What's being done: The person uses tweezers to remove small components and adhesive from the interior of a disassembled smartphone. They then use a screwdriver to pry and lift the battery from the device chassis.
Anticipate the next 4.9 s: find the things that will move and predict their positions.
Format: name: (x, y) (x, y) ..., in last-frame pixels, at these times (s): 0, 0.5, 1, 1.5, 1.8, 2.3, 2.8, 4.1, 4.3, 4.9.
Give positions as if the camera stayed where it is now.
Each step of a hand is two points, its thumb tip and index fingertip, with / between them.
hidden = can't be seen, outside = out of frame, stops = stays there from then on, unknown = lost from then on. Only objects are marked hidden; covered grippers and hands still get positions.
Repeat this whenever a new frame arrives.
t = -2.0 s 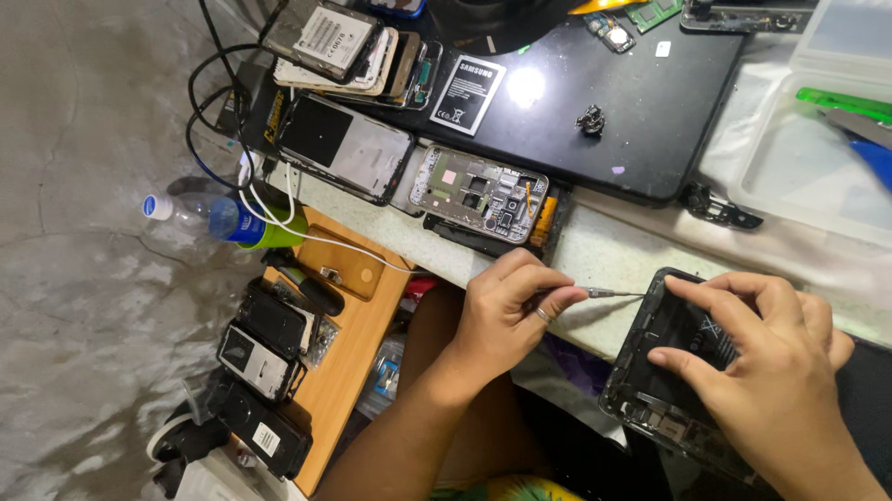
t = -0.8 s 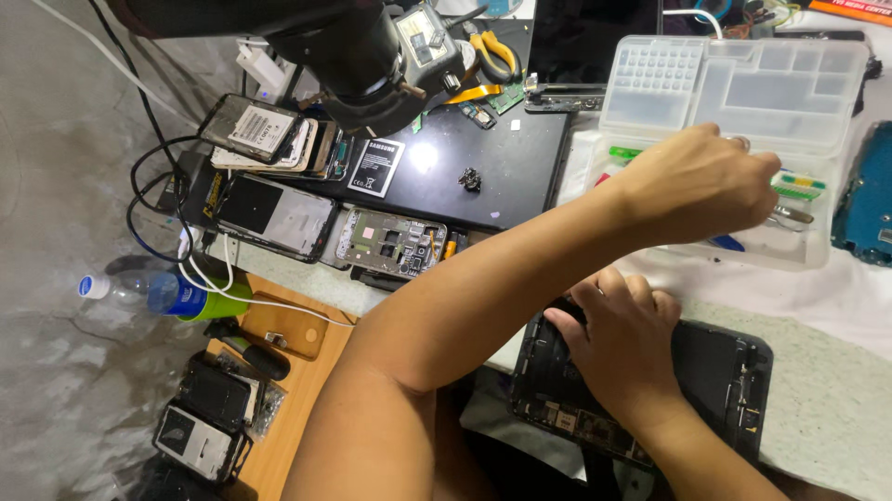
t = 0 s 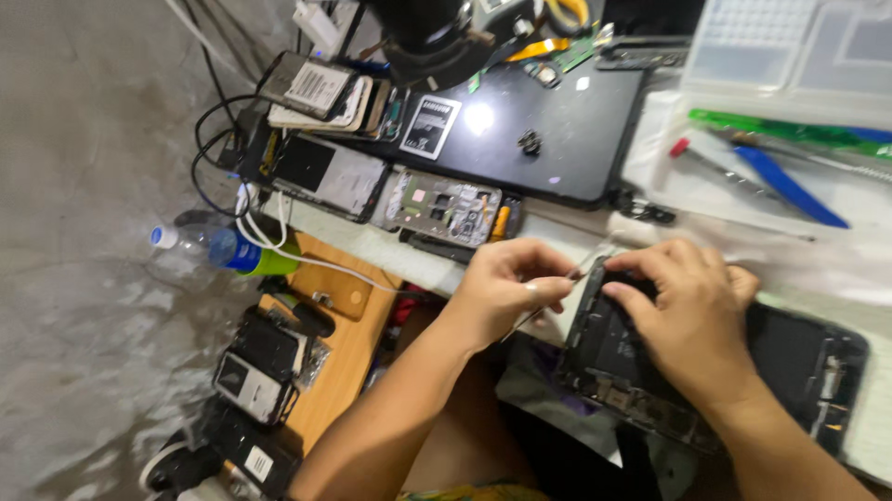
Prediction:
opened black tablet chassis with battery: (714, 362) (702, 368) (699, 365) (702, 366) (702, 366) (701, 368) (682, 362) (627, 386) stops
curved metal tweezers: (548, 298) (548, 298) (553, 300) (557, 297) (558, 297) (556, 309) (560, 316) (581, 308) (581, 307) (593, 297)
left hand: (569, 286)/(575, 275) (541, 308)/(542, 293) (546, 307)/(550, 296) (551, 301)/(552, 292) (550, 305)/(551, 295) (549, 327)/(560, 297) (554, 332)/(555, 307) (576, 327)/(580, 304) (576, 321)/(578, 302) (573, 331)/(577, 298)
right hand: (612, 291)/(615, 272) (613, 290)/(617, 269) (613, 290)/(615, 269) (615, 292)/(617, 270) (615, 290)/(617, 269) (620, 292)/(616, 269) (639, 313)/(663, 264) (619, 332)/(659, 270) (620, 332)/(661, 272) (623, 331)/(664, 275)

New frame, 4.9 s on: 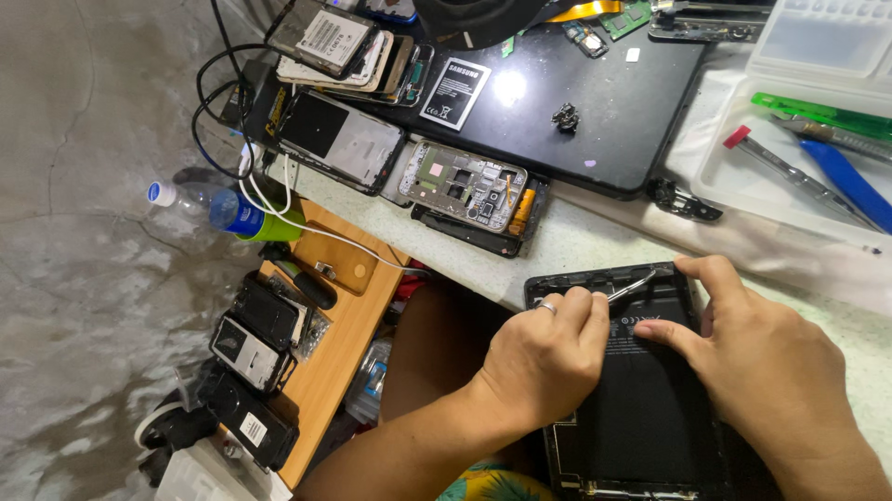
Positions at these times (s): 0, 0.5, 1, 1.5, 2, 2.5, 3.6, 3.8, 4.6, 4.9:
curved metal tweezers: (613, 295) (617, 297) (576, 304) (572, 302) (572, 300) (572, 295) stops
left hand: (587, 330)/(595, 295) (595, 338)/(594, 315) (560, 338)/(570, 305) (551, 335)/(560, 297) (547, 331)/(556, 301) (545, 331)/(552, 315) stops
right hand: (640, 332)/(689, 274) (641, 333)/(689, 278) (648, 305)/(691, 279) (654, 274)/(662, 268) (667, 257)/(672, 258) (674, 243)/(687, 254) (704, 278)/(719, 282) (712, 292)/(711, 296) (705, 303)/(715, 313) (704, 309)/(738, 343)

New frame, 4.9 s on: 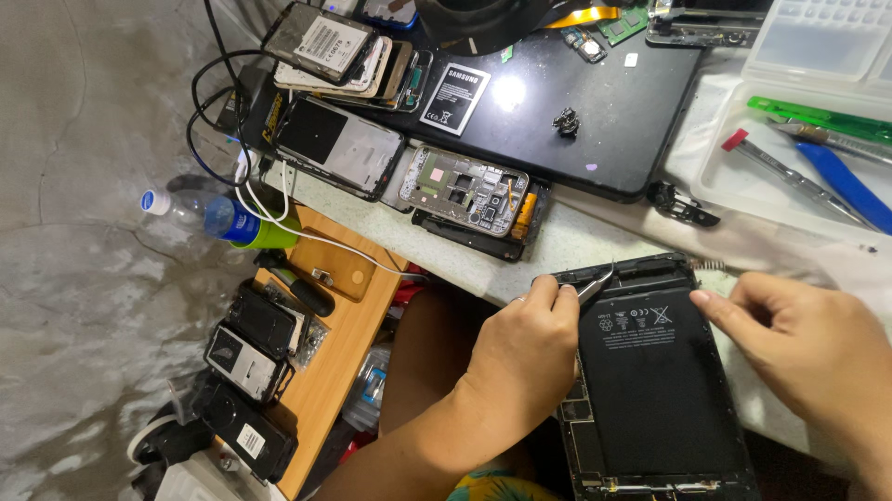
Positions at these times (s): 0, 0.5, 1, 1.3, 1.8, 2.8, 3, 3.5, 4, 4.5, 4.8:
opened black tablet chassis with battery: (648, 381) (646, 372) (649, 363) (646, 362) (648, 363) (645, 368) (647, 370) (645, 370) (636, 380) (690, 356) (689, 335)
curved metal tweezers: (584, 294) (615, 280) (625, 278) (627, 277) (630, 278) (628, 284) (633, 286) (648, 295) (629, 273) (605, 298) (627, 320)
left hand: (557, 332)/(563, 312) (578, 321)/(604, 279) (586, 314)/(621, 271) (592, 307)/(622, 270) (589, 307)/(625, 272) (595, 317)/(621, 278) (597, 319)/(627, 280) (599, 321)/(642, 284) (625, 293)/(626, 265) (599, 318)/(599, 291) (628, 340)/(635, 313)
right hand: (708, 310)/(742, 343) (683, 305)/(690, 259) (680, 313)/(691, 264) (682, 314)/(691, 265) (681, 316)/(692, 265) (686, 318)/(698, 264) (689, 315)/(700, 263) (710, 302)/(707, 274) (682, 355)/(735, 343) (593, 416)/(659, 322) (640, 418)/(660, 314)

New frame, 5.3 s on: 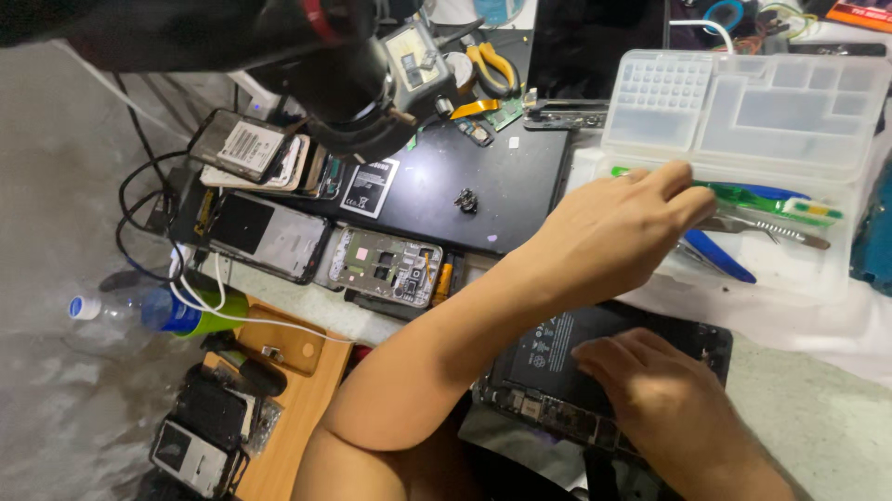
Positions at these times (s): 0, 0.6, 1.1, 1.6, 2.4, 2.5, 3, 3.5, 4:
curved metal tweezers: (590, 318) (665, 253) stops
slim ribbed metal blade tool: (750, 227) (750, 227) (750, 227) (750, 227) (750, 227) (750, 227) (750, 227) (756, 228) (502, 264)
left hand: (672, 224)/(698, 207) (647, 229)/(647, 226) (640, 147)/(651, 146) (652, 195)/(667, 206) (703, 164)/(693, 173) (680, 168)/(679, 176) (698, 182)/(699, 186) (730, 194)/(717, 200) (507, 279)/(457, 218)
right hand: (591, 383)/(592, 359) (565, 371)/(591, 374) (582, 359)/(577, 342) (571, 356)/(595, 359) (578, 354)/(578, 335) (577, 354)/(576, 337) (570, 356)/(573, 336) (559, 365)/(563, 328) (563, 387)/(573, 342)

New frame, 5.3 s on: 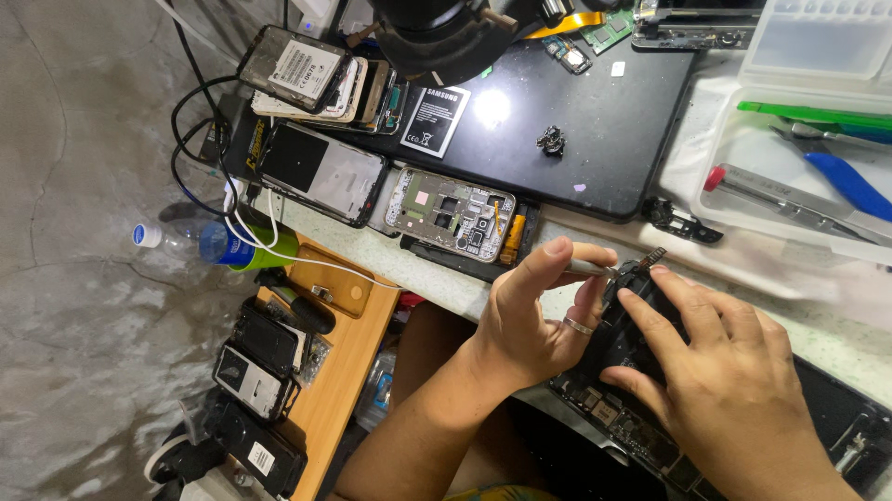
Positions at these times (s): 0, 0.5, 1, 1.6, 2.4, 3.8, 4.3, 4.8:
slim ribbed metal blade tool: (585, 267) (597, 274) (604, 274) hidden hidden (607, 263) hidden hidden
left hand: (597, 282)/(560, 238) (603, 288)/(578, 249) (602, 284)/(592, 249) (603, 289)/(631, 270) (627, 293)/(655, 266) (616, 258)/(597, 220) (628, 270)/(598, 251) (624, 292)/(628, 274)

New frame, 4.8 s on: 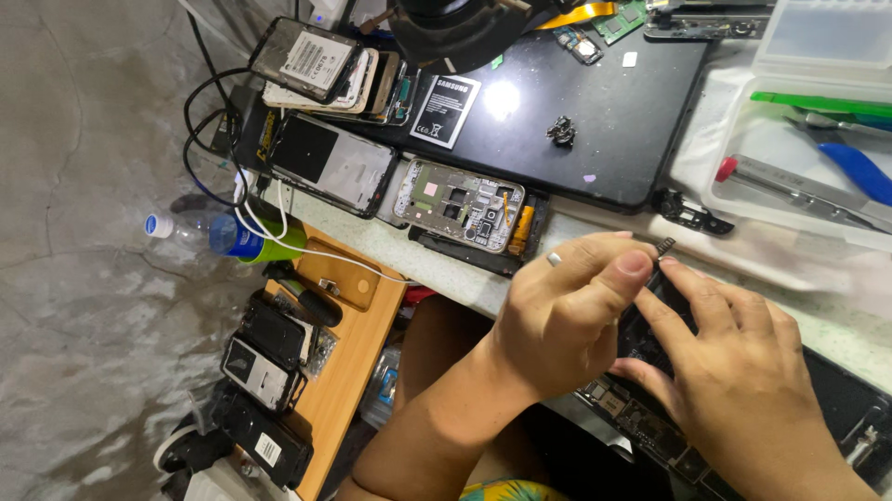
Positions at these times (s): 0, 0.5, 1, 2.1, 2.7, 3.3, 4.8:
opened black tablet chassis with battery: (729, 397) (726, 397) (726, 398) (704, 382) (703, 382) (704, 384) (725, 411)
left hand: (630, 275)/(634, 252) (643, 273)/(648, 241) (652, 259)/(638, 233) (539, 272)/(468, 254) (553, 275)/(482, 260) (561, 280)/(495, 275) (552, 261)/(488, 263)
right hand: (622, 367)/(640, 281) (620, 365)/(639, 285) (618, 369)/(642, 291) (621, 366)/(642, 277) (622, 370)/(643, 279) (624, 367)/(654, 292) (664, 354)/(682, 285)

